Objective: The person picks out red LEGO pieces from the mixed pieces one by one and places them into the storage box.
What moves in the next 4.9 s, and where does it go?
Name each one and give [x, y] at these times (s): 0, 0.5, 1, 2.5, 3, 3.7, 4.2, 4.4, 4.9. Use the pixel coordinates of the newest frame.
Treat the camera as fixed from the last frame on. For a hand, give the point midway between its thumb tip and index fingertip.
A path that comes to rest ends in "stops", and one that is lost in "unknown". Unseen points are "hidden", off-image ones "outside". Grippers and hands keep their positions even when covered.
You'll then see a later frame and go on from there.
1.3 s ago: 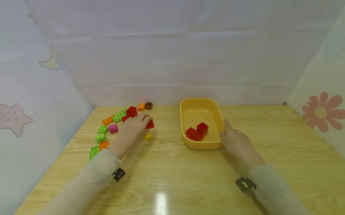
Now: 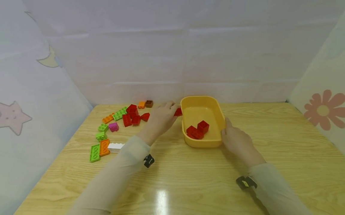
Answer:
red LEGO brick: [178, 112] [192, 113] [198, 116] [195, 121] stops
left hand: [182, 112] [195, 112] [201, 116] [200, 115] [191, 109] [165, 109] [157, 115] [156, 115] [153, 117]

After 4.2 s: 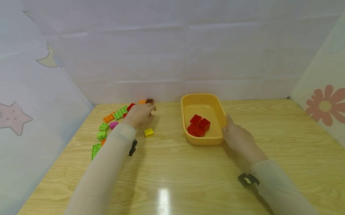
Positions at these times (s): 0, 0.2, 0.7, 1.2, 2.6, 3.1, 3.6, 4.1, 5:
flat red LEGO piece: [147, 116] [147, 116] [147, 116] [150, 116] [163, 113] [172, 113] [178, 116] [189, 116] [208, 120]
left hand: [158, 114] [157, 114] [153, 115] [153, 117] [165, 113] [173, 113] [181, 114] [194, 115] [214, 119]

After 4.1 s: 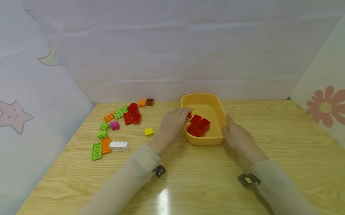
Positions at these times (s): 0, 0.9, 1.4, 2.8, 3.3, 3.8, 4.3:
flat red LEGO piece: [189, 116] [208, 120] [216, 124] [214, 133] stops
left hand: [194, 114] [214, 119] [221, 125] [221, 124] [196, 108] [167, 99] [150, 111]

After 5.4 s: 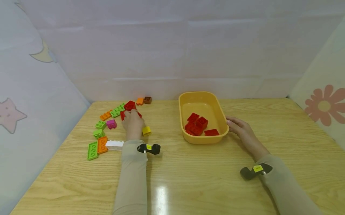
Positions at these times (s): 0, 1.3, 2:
red LEGO brick: hidden [141, 116] [147, 109]

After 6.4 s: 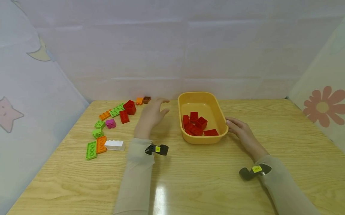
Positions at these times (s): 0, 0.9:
left hand: [173, 105] [145, 104]

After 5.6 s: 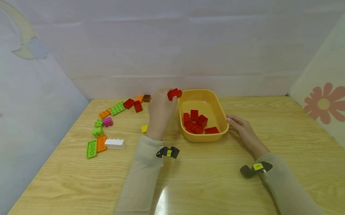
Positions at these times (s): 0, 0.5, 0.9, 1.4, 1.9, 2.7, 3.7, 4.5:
long red LEGO brick: hidden [190, 99] [202, 107] [209, 114] [213, 121] [211, 124] hidden [210, 119]

